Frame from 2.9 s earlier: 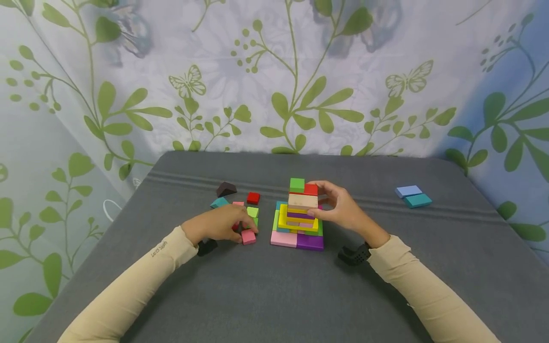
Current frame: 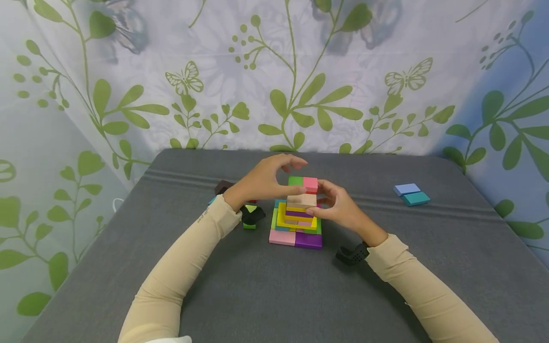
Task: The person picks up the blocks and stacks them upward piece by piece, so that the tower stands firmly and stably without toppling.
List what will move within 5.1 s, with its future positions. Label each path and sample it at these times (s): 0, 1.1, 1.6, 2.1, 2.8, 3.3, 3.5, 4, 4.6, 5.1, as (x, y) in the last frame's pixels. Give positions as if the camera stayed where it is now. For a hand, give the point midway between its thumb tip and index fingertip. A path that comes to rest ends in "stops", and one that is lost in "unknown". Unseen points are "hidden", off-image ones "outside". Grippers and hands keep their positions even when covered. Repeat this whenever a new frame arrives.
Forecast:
green square block: (249, 226) (250, 222) (255, 223) (284, 198) (296, 197) stops
left hand: (307, 179) (255, 226) (262, 226) (289, 203) (298, 199) (298, 198) (298, 199) (283, 189) (253, 214) (256, 210)

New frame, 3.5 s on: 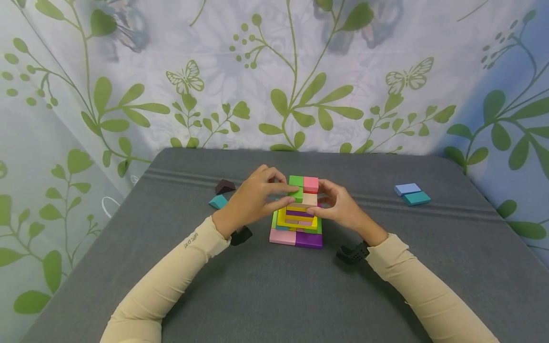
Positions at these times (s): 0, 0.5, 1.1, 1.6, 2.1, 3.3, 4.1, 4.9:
lime green square block: (251, 210) (251, 210) (251, 210) (253, 206) (271, 179) (312, 196) stops
left hand: (298, 198) (284, 188) (253, 213) (256, 209) (276, 183) (317, 200) (314, 195) (288, 183)

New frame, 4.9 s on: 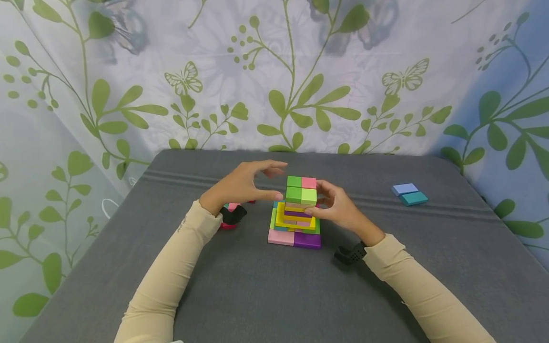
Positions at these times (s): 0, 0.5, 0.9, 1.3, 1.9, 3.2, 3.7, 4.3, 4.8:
orange-red square block: (212, 223) (212, 223) (214, 224) (215, 222) (244, 209) (295, 176) stops
left hand: (287, 183) (238, 207) (218, 225) (218, 227) (246, 211) (299, 180) (297, 176) (254, 200) (232, 221)

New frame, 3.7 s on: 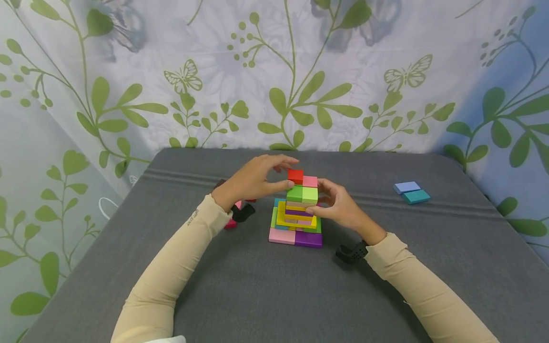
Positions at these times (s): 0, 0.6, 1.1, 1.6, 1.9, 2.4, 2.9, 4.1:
magenta square block: (231, 224) (231, 224) (230, 221) (247, 208) (265, 193) (297, 171) (314, 175) (311, 177)
left hand: (298, 175) (255, 199) (233, 220) (251, 213) (268, 198) (301, 175) (319, 179) (299, 178)

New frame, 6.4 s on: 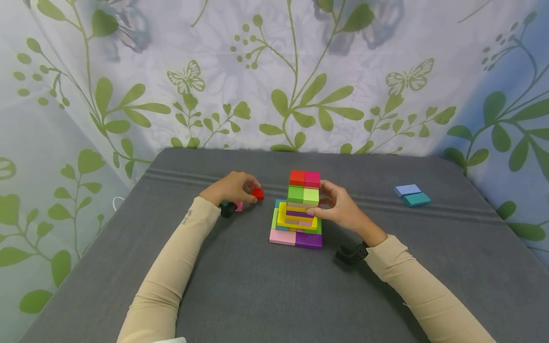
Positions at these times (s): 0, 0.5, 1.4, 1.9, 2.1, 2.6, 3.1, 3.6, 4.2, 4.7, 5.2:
red square block: (257, 194) (282, 181) (296, 191) stops
pink square block: (239, 207) (239, 207) (239, 207) (239, 207) (239, 207) (239, 207) (239, 207) (237, 204) (271, 175) (309, 183) (313, 189)
left hand: (262, 195) (286, 184) (296, 195) (297, 193) (296, 193) (285, 183) (245, 196) (243, 205) (275, 178) (313, 185) (315, 190)

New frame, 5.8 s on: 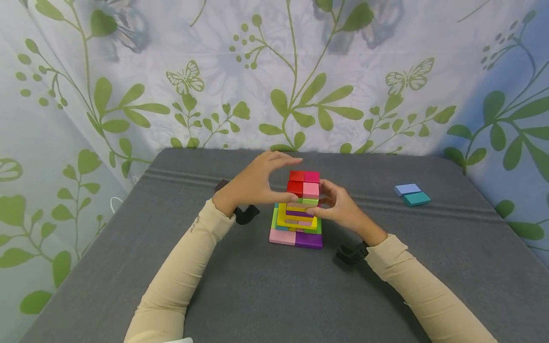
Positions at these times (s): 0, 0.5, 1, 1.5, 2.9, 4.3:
teal rectangular block: (417, 198) (417, 198) (417, 198) (417, 198) (396, 203) (321, 171)
left hand: (304, 182) (295, 183) (296, 184) (296, 185) (299, 200) (298, 203)
right hand: (311, 197) (319, 184) (320, 184) (340, 175) (413, 206) (335, 175)

